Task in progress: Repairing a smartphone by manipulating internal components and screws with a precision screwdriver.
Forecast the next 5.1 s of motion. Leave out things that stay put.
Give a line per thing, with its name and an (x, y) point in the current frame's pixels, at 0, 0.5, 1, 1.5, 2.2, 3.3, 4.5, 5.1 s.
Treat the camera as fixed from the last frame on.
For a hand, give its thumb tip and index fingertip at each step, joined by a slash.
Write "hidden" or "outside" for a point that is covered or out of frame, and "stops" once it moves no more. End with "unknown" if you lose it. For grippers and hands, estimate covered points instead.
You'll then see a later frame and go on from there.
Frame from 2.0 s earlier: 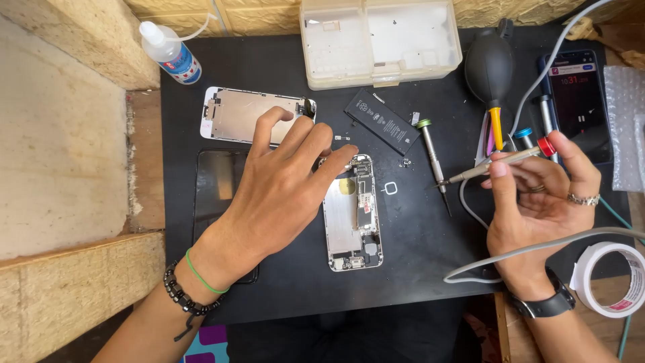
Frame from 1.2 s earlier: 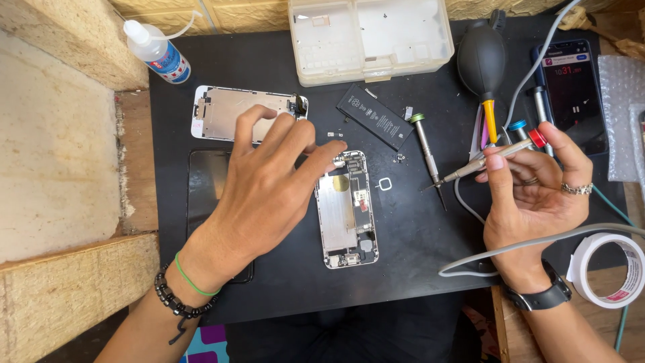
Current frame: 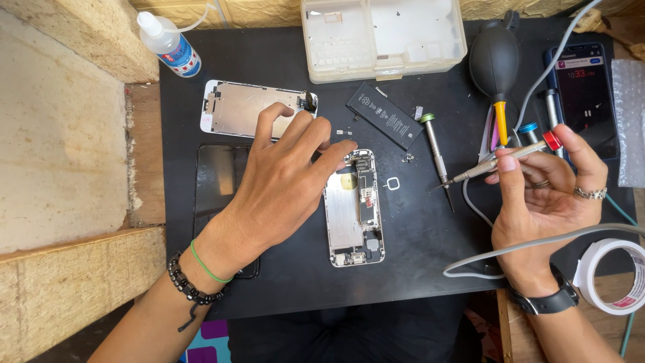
red-capped precision screwdriver: (498, 163) (496, 163) (498, 162) (500, 163) (504, 162) (517, 169) (509, 165) (492, 159)
phone logic board: (368, 199) (368, 199) (368, 199) (369, 202) (372, 212) (371, 219) (371, 221) (370, 216)
left hand: (318, 141)/(345, 146) (317, 143)/(346, 148) (314, 144)/(344, 149) (321, 147)/(346, 152) (344, 169)/(349, 162) (351, 186)/(344, 176) (354, 184)/(336, 182) (354, 178)/(337, 177)

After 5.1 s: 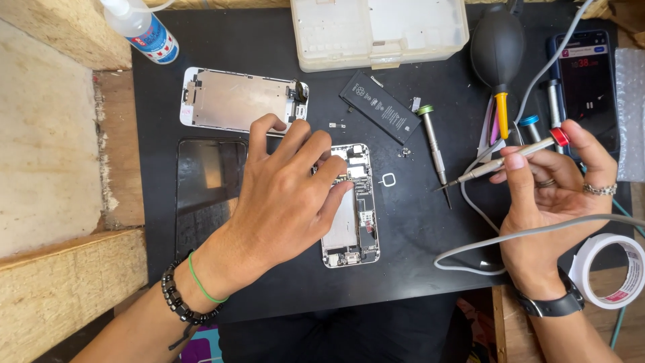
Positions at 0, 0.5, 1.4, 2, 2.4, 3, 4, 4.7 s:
red-capped precision screwdriver: (503, 162) (503, 162) (430, 139) stops
phone logic board: (366, 217) (364, 206) (364, 200) (364, 199) (363, 197) (359, 196) (352, 199) (352, 193)
left hand: (349, 177)/(330, 175) (340, 163)/(327, 164) (339, 158)/(326, 160) (337, 156)/(324, 160) (329, 160)/(332, 151) (297, 152)/(301, 148) (302, 151)/(303, 157) (292, 152)/(309, 152)
right hand: (512, 151)/(568, 124) (512, 151)/(566, 125) (460, 159)/(473, 117) (391, 184)/(394, 160) (373, 190)/(378, 155) (359, 173)/(367, 151) (337, 159)/(335, 150) (335, 160)/(331, 149)

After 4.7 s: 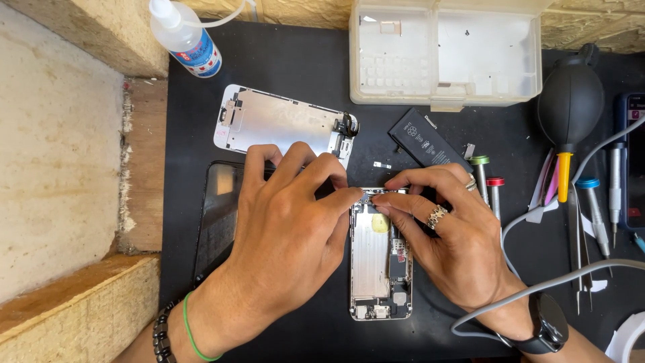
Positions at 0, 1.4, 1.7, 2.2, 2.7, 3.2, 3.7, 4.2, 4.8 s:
left hand: (337, 196)/(357, 199) (346, 193)/(350, 195) (338, 190)/(354, 193) (332, 188)/(342, 210) (337, 189)/(339, 212) (341, 188)/(341, 211) (330, 185)/(336, 210) (323, 190)/(335, 213) (325, 186)/(334, 214)
right hand: (381, 207)/(379, 196) (380, 204)/(381, 194) (379, 205)/(382, 196) (377, 206)/(380, 195) (379, 204)/(382, 193) (379, 204)/(378, 194) (410, 182)/(406, 177) (411, 187)/(396, 179) (397, 256)/(400, 204)

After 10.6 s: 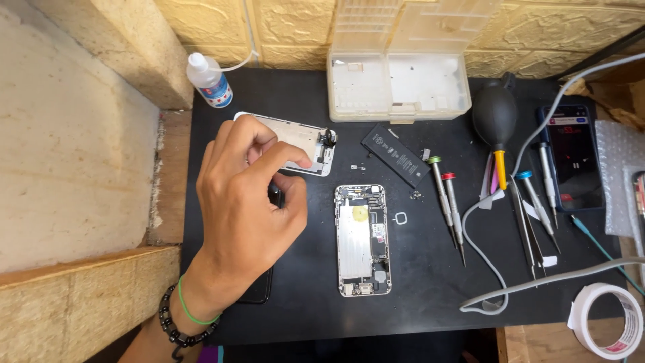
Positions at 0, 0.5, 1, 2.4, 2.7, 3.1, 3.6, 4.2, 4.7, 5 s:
green-capped precision screwdriver: (443, 200) (443, 200) (443, 200) (443, 200) (443, 200) (443, 200) (447, 199) (474, 160) (482, 194) (472, 204)
left hand: (274, 178)/(304, 170) (300, 211)/(320, 200) (308, 183)/(311, 186) (319, 158)/(297, 192) (319, 156)/(297, 192) (317, 156)/(297, 189) (318, 176)/(302, 188) (309, 209)/(316, 206) (314, 210)/(324, 207) (319, 208)/(325, 215)

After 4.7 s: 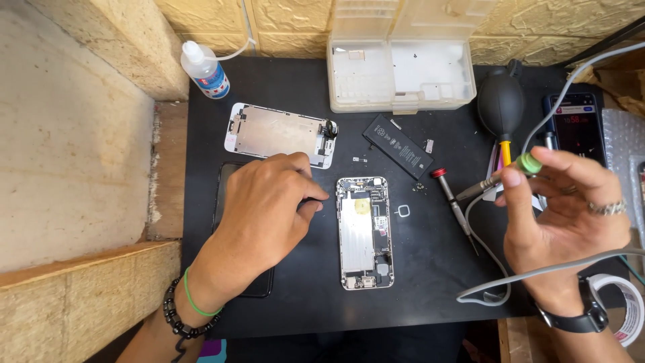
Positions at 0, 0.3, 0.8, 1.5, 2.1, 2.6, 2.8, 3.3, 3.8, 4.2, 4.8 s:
green-capped precision screwdriver: (486, 185) (476, 195) (482, 191) (490, 146) (454, 164) (479, 180) (477, 183) (480, 186) (481, 185) (483, 183) (481, 176)
tiny screw: hidden hidden hidden (355, 189) (368, 205) (373, 211) (372, 209) (374, 203) (375, 199) (377, 198) (381, 194)
left hand: (315, 202)/(324, 199) (320, 200)/(326, 207) (310, 196)/(307, 217) (354, 183)/(352, 193) (365, 201)/(366, 203) (370, 211)/(371, 212) (369, 208)/(372, 209) (369, 200)/(375, 205) (371, 198)/(378, 201) (372, 197)/(377, 200) (372, 200)/(379, 189)
right hand: (506, 170)/(540, 157) (480, 192)/(525, 180) (471, 191)/(533, 174) (489, 139)/(557, 104) (451, 165)/(509, 125) (467, 182)/(564, 146) (464, 185)/(562, 152) (462, 187)/(562, 161) (460, 190)/(567, 164) (464, 185)/(567, 161) (467, 173)/(564, 150)

